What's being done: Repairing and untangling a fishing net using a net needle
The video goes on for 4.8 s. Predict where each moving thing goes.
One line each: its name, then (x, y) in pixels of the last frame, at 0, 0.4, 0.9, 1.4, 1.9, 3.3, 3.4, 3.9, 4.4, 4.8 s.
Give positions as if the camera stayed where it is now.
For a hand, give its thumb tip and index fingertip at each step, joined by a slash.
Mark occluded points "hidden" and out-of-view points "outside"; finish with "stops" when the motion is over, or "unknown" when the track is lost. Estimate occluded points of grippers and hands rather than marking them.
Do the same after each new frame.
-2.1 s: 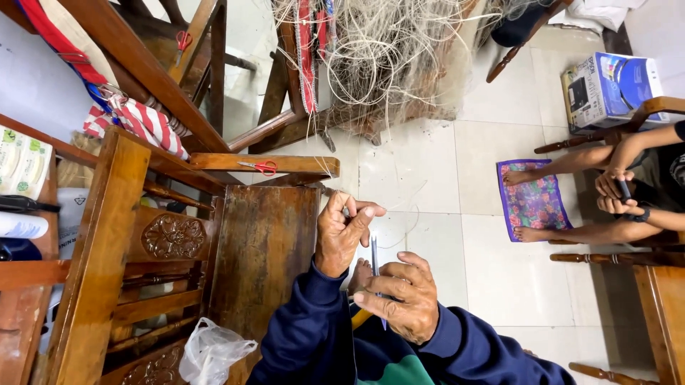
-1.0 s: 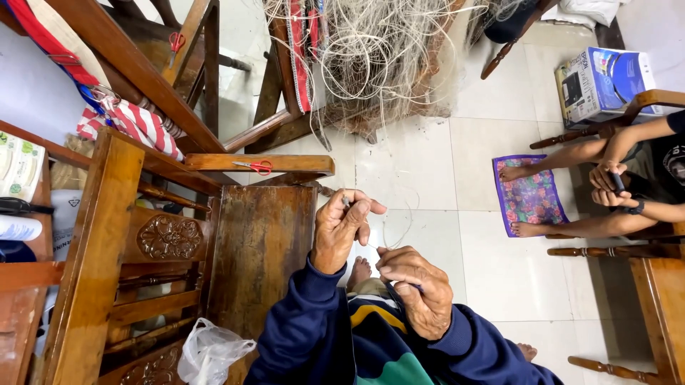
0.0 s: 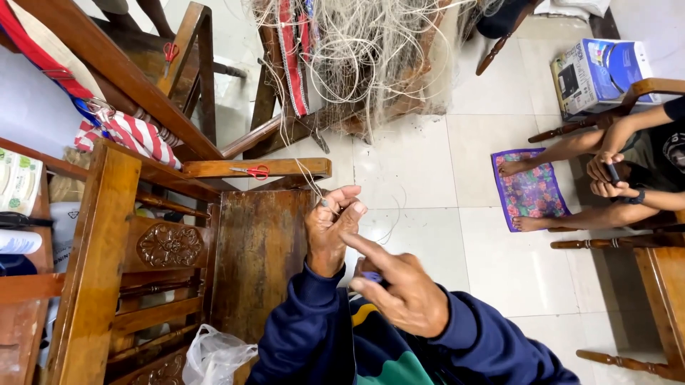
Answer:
blue net needle: (370, 278) (394, 230) (401, 231) (387, 227) (365, 217) (337, 223) (334, 231) (341, 247) (323, 252) (280, 281)
white fishing net line with small sinker: (324, 202) (317, 203) (295, 213) (288, 213) (285, 211) (283, 192) (284, 193) (276, 193) (256, 185) (231, 188)
left hand: (361, 205)/(358, 190) (344, 208)/(343, 203) (317, 219)/(317, 214) (303, 221)/(303, 218) (301, 218)/(302, 216) (320, 207)/(315, 198) (317, 209)/(314, 200) (312, 202)/(310, 202) (294, 190)/(292, 187) (269, 188)/(269, 187)
right hand: (354, 281)/(342, 233) (383, 233)/(402, 184) (397, 218)/(414, 174) (385, 213)/(401, 172) (343, 225)/(374, 173) (309, 234)/(310, 223) (306, 239)/(307, 230) (318, 253)/(320, 245) (305, 264)/(303, 246) (274, 286)/(257, 269)

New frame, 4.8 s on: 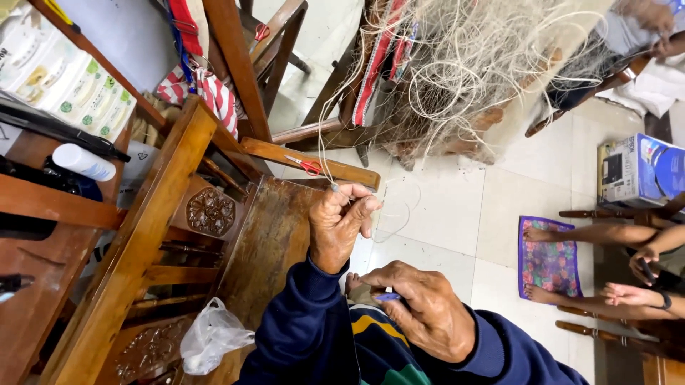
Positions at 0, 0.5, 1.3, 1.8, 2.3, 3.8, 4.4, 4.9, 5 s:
blue net needle: (390, 296) (408, 281) (403, 198) (399, 196) (401, 218) (377, 172) (350, 191) (330, 205) (326, 207)
white fishing net line with small sinker: (334, 187) (315, 186) (281, 183) (260, 188) (247, 192) (276, 197) (266, 197) (274, 195) (277, 195)
left hand: (372, 199)/(368, 196) (354, 193)/(349, 190) (325, 188)/(319, 180) (308, 194)/(301, 188) (298, 197)/(289, 191) (319, 200)/(315, 199) stops
right hand: (385, 299)/(365, 277) (397, 285)/(383, 260) (388, 197)/(383, 173) (384, 194)/(386, 172) (370, 239)/(384, 186) (375, 132)/(360, 131) (341, 138)/(335, 138) (327, 170)/(344, 176) (324, 177)/(343, 179)

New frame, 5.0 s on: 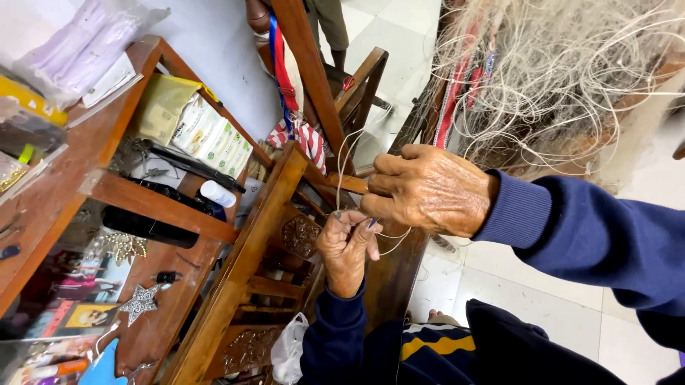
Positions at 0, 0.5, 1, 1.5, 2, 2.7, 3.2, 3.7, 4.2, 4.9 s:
blue net needle: (371, 222) (370, 220) (370, 243) (367, 255) (363, 306) (426, 261) (412, 258) (409, 256) (430, 248) (461, 252)
white fishing net line with small sinker: (338, 214) (344, 211) (350, 213) (368, 208) (363, 207) (357, 207) (348, 212) (346, 215) (368, 219) (396, 222)
left hand: (371, 221)/(370, 223) (377, 220)/(372, 213) (378, 212)/(379, 208) (365, 218)/(382, 214) (389, 218)/(387, 217) (381, 219)/(379, 221) (374, 223)/(370, 225) (380, 230)/(373, 226) (402, 237)/(394, 234) (382, 213)/(397, 214)
right hand: (370, 197)/(386, 198) (372, 210)/(380, 203) (377, 240)/(384, 236) (353, 310)/(346, 307) (350, 331)/(347, 328) (440, 266)/(438, 260) (432, 253)/(423, 250) (427, 255)/(417, 251) (446, 243)/(438, 241) (474, 246)/(465, 245)

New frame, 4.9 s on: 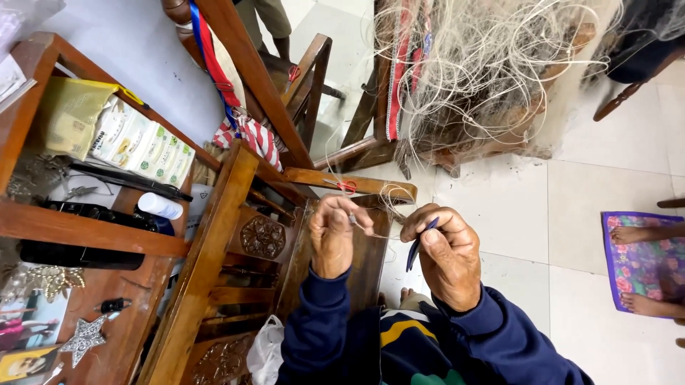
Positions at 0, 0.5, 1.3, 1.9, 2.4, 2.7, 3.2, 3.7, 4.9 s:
blue net needle: (417, 240) (426, 231) (423, 232) (412, 265) (399, 287) (399, 298) (424, 281) (447, 274) (450, 281)
white fishing net line with small sinker: (352, 217) (359, 217) (370, 216) (377, 218) (387, 221) (389, 225) (386, 225) (382, 223) (396, 222)
left hand: (337, 210)/(353, 208) (366, 222)/(367, 226) (378, 215)/(382, 221) (393, 222)/(397, 229) (402, 228)/(402, 229) (405, 232)/(404, 231) (399, 233)/(399, 234) (394, 231)/(397, 232) (418, 235)/(409, 231)
right hand: (428, 232)/(421, 232) (435, 225)/(429, 224) (420, 231)/(417, 227) (409, 265)/(403, 261) (403, 288)/(393, 278) (402, 298)/(390, 288) (426, 275)/(420, 272) (450, 275)/(451, 276) (464, 290)/(473, 295)

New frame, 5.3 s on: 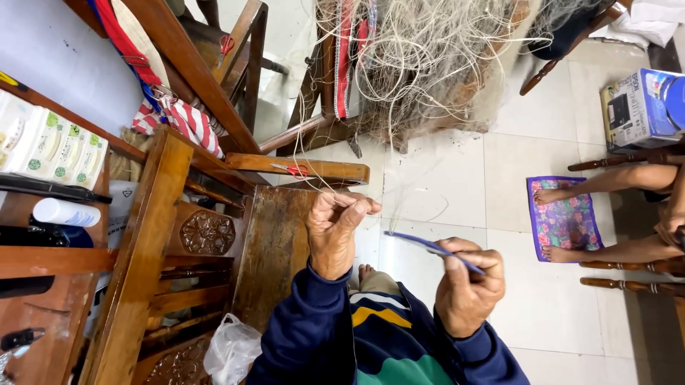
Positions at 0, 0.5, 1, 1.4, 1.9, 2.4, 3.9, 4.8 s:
blue net needle: (433, 247) (440, 242) (450, 248) (449, 245) (419, 319) (384, 246) (390, 223) (392, 227)
white fishing net line with small sinker: (348, 199) (345, 199) (339, 208) (343, 212) (340, 210) (345, 214) (353, 215) (359, 213)
left hand: (362, 206)/(352, 206) (361, 205)/(353, 206) (352, 216)/(344, 216) (359, 216)/(352, 217) (356, 215)/(346, 218) (358, 217)/(348, 220) (370, 221)/(361, 221) (376, 222)/(367, 222)
right hand: (452, 258)/(462, 260) (464, 264)/(472, 262) (471, 258)/(481, 258) (480, 238)/(475, 241) (414, 326)/(407, 317) (378, 250)/(369, 246) (387, 223)/(389, 222) (397, 233)/(402, 232)

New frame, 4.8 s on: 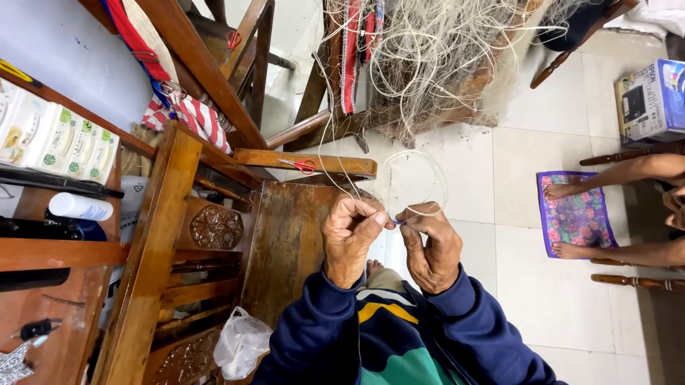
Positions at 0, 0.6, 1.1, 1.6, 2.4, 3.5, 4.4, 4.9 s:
blue net needle: (400, 221) (405, 220) (420, 227) (437, 235) (431, 274) hidden hidden (434, 247)
white fishing net line with small sinker: (367, 207) (375, 208) (384, 208) (383, 211) (388, 210) (365, 213) (360, 211) (372, 214)
left hand: (384, 216)/(375, 216) (393, 217)/(383, 217) (398, 213)/(389, 217) (396, 219)/(389, 222) (399, 218)/(392, 220) (379, 225)/(383, 222) (372, 221)/(375, 221) (386, 221)/(384, 222)
right hand: (406, 227)/(410, 226) (407, 232)/(409, 219) (422, 240)/(416, 233) (440, 254)/(440, 248) (470, 306)/(465, 306) (406, 272)/(391, 265) (426, 261)/(413, 252) (412, 236)/(410, 234)

